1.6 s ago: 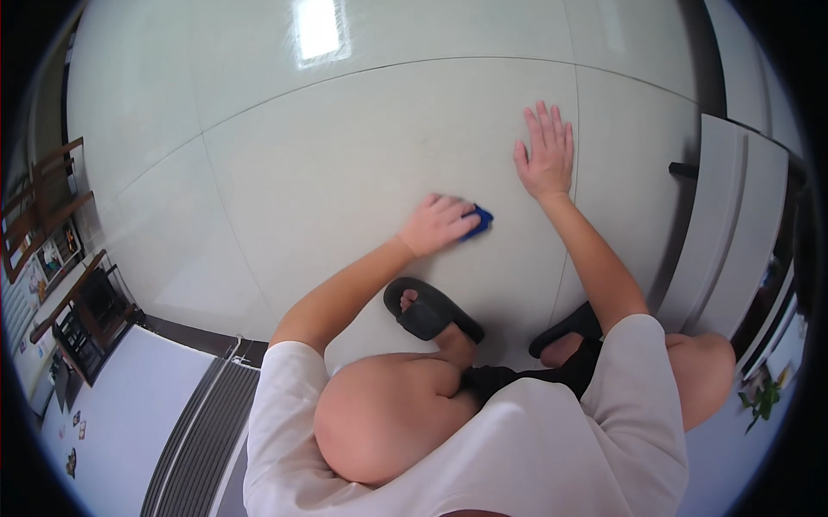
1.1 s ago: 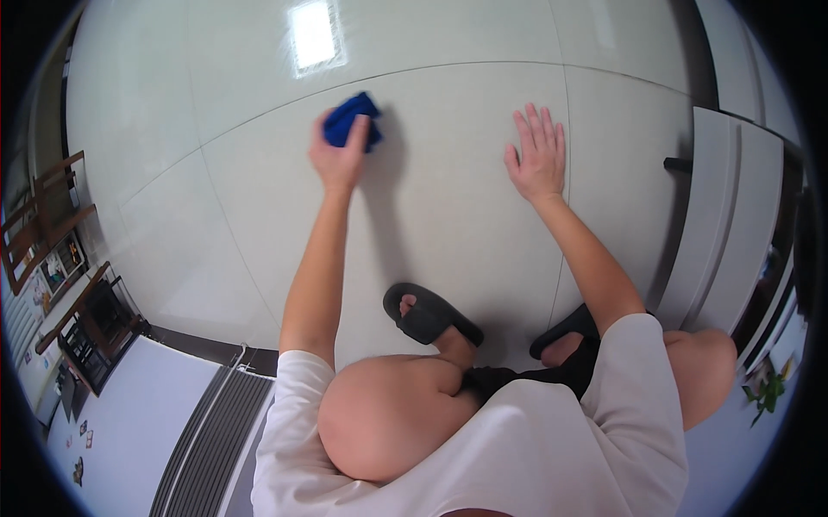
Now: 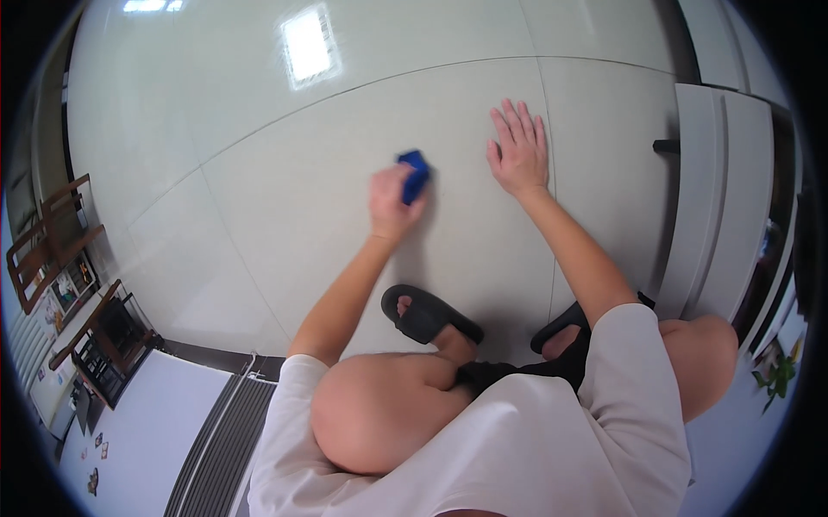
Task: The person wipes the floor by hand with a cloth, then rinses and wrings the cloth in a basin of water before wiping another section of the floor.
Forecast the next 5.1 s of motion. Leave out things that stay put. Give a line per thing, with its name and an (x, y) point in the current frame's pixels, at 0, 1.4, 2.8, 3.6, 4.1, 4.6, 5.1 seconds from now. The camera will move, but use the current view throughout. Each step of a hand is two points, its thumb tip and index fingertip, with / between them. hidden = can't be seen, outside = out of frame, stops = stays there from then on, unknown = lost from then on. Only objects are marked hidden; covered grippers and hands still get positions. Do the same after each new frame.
blue cloth: (413, 176) (456, 104) (474, 269) hidden hidden hidden hidden
left hand: (420, 189)/(410, 168) (457, 116)/(461, 92) (469, 282)/(481, 258) unknown
right hand: (492, 141)/(494, 109) (540, 143)/(560, 121) (588, 233)/(603, 221) unknown

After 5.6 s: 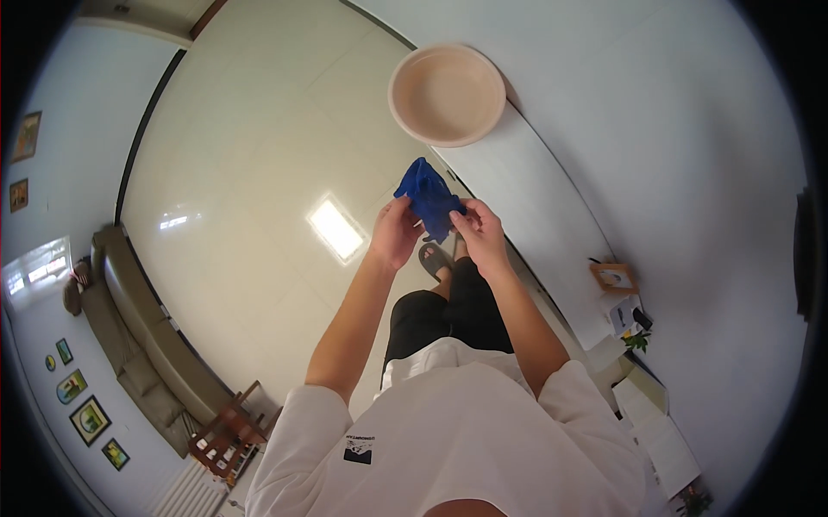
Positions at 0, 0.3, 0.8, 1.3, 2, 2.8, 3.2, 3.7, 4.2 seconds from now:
blue cloth: (428, 198) (421, 143) (429, 121) (439, 112) (444, 124) (434, 115) (438, 114) (454, 106) (419, 109)
left hand: (405, 195)/(419, 192) (399, 136)/(409, 136) (418, 113)/(420, 117) (426, 105)/(423, 110) (432, 116)/(435, 119) (433, 121)/(431, 127) (438, 134)/(437, 124) (432, 109)/(442, 104) (407, 88)/(423, 89)
right hand: (452, 213)/(453, 202) (449, 155)/(449, 150) (448, 133)/(450, 133) (453, 127)/(453, 127) (462, 130)/(466, 126) (432, 130)/(436, 128) (442, 123)/(446, 118) (468, 116)/(474, 108) (437, 131)/(437, 123)

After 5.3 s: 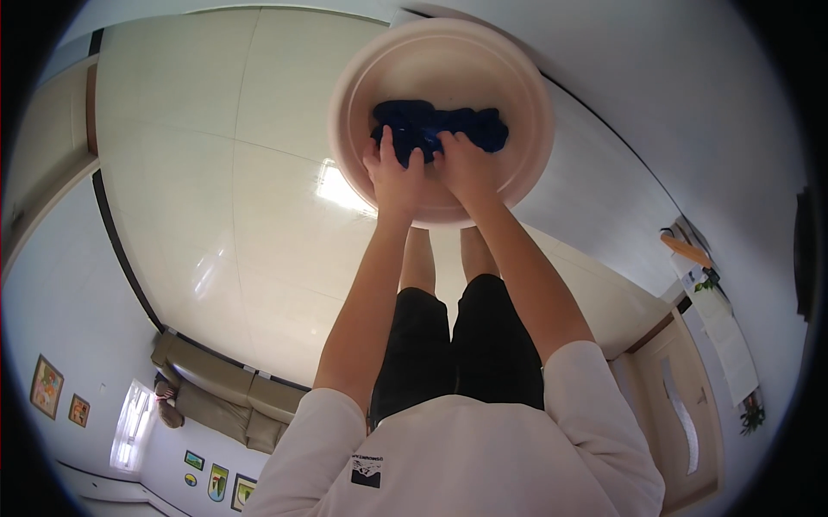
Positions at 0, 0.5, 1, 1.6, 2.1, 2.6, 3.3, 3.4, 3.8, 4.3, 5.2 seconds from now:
blue cloth: (436, 129) (435, 138) (445, 147) (439, 149) (460, 161) (448, 160) (436, 131) (433, 128) (425, 122) (429, 158) (447, 146)
left hand: (415, 151)/(380, 127) (414, 150)/(440, 150) (422, 161)/(434, 158) (406, 151)/(417, 147) (441, 139)/(448, 132) (437, 133)/(437, 148) (424, 139)/(404, 119) (431, 151)/(416, 126) (435, 150)/(424, 131) (402, 127)/(428, 124) (444, 130)/(438, 131)
right hand: (440, 150)/(443, 143) (450, 184)/(456, 182) (456, 186)/(459, 178) (453, 158)/(446, 142) (476, 141)/(472, 130) (464, 139)/(449, 150) (473, 141)/(484, 122) (461, 151)/(465, 126) (451, 145)/(451, 122) (433, 199)/(429, 178) (465, 132)/(451, 146)

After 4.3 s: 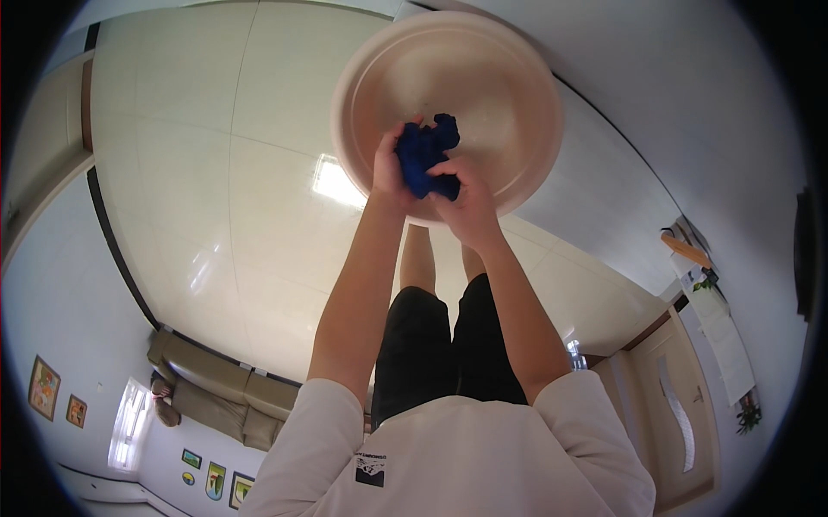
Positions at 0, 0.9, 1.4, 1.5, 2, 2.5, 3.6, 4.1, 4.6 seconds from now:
blue cloth: (427, 155) (445, 142) (444, 146) (448, 151) (445, 160) (448, 143) (444, 166) (441, 148) (449, 141)
left hand: (399, 123)/(425, 120) (443, 126)/(437, 128) (425, 126)/(431, 144) (430, 127)/(435, 144) (425, 132)/(422, 136) (431, 124)/(434, 141) (420, 150)/(440, 144) (407, 133)/(428, 146) (432, 136)/(431, 128)
right hand: (432, 197)/(428, 176) (464, 128)/(449, 142) (456, 132)/(445, 148) (461, 133)/(447, 145) (470, 131)/(444, 135) (462, 125)/(449, 146) (422, 153)/(430, 158) (437, 124)/(440, 138) (472, 128)/(448, 131)

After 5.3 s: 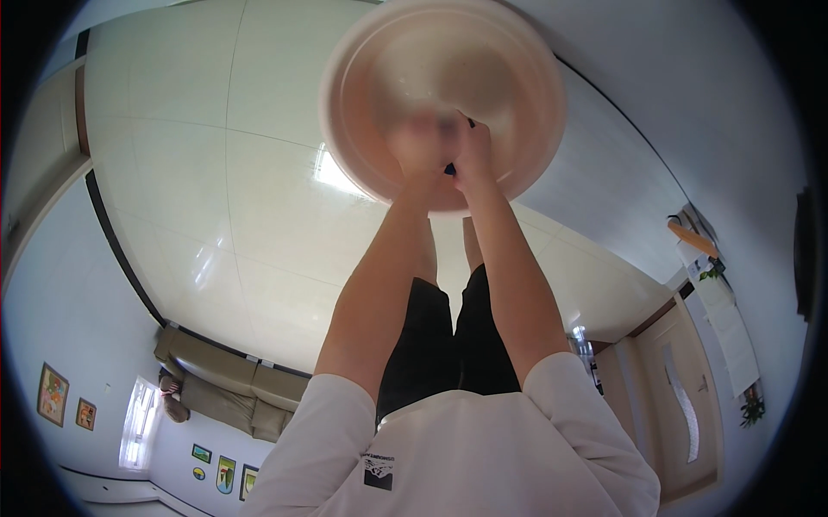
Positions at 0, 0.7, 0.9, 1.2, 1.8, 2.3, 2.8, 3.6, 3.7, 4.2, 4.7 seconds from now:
blue cloth: (452, 142) (454, 146) (462, 133) (458, 129) (447, 133) (480, 133) (463, 225) (604, 377) (600, 405) (565, 444) (561, 447)
left hand: (433, 106)/(433, 126) (445, 115)/(458, 107) (456, 108)/(465, 130) (451, 104)/(452, 127) (415, 109)/(449, 99) (297, 137)/(350, 104) (454, 233)/(400, 140) (541, 294)/(558, 239) (581, 352)/(613, 283) (583, 447)/(582, 432) (576, 436)/(584, 431)
right hand: (457, 112)/(444, 129) (473, 109)/(470, 93) (489, 111)/(484, 97) (485, 108)/(465, 102) (465, 120)/(450, 116) (548, 119)/(490, 88) (545, 205)/(457, 173) (679, 400)/(668, 369) (656, 423)/(649, 399) (569, 458)/(562, 438) (547, 458)/(553, 459)

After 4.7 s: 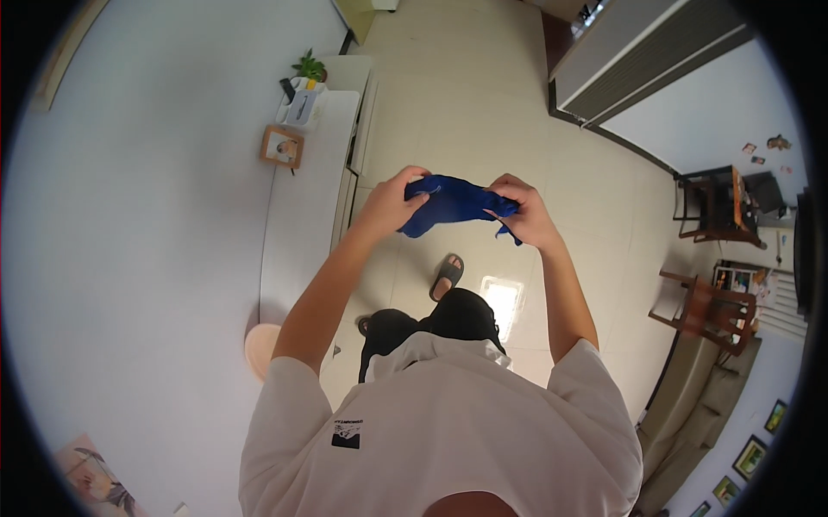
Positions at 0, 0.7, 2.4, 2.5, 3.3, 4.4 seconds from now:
blue cloth: (455, 203) (475, 120) outside outside outside outside
left hand: (425, 197)/(425, 178) (463, 106)/(452, 109) outside outside outside outside
right hand: (486, 211)/(484, 198) (500, 150)/(507, 140) outside outside outside outside

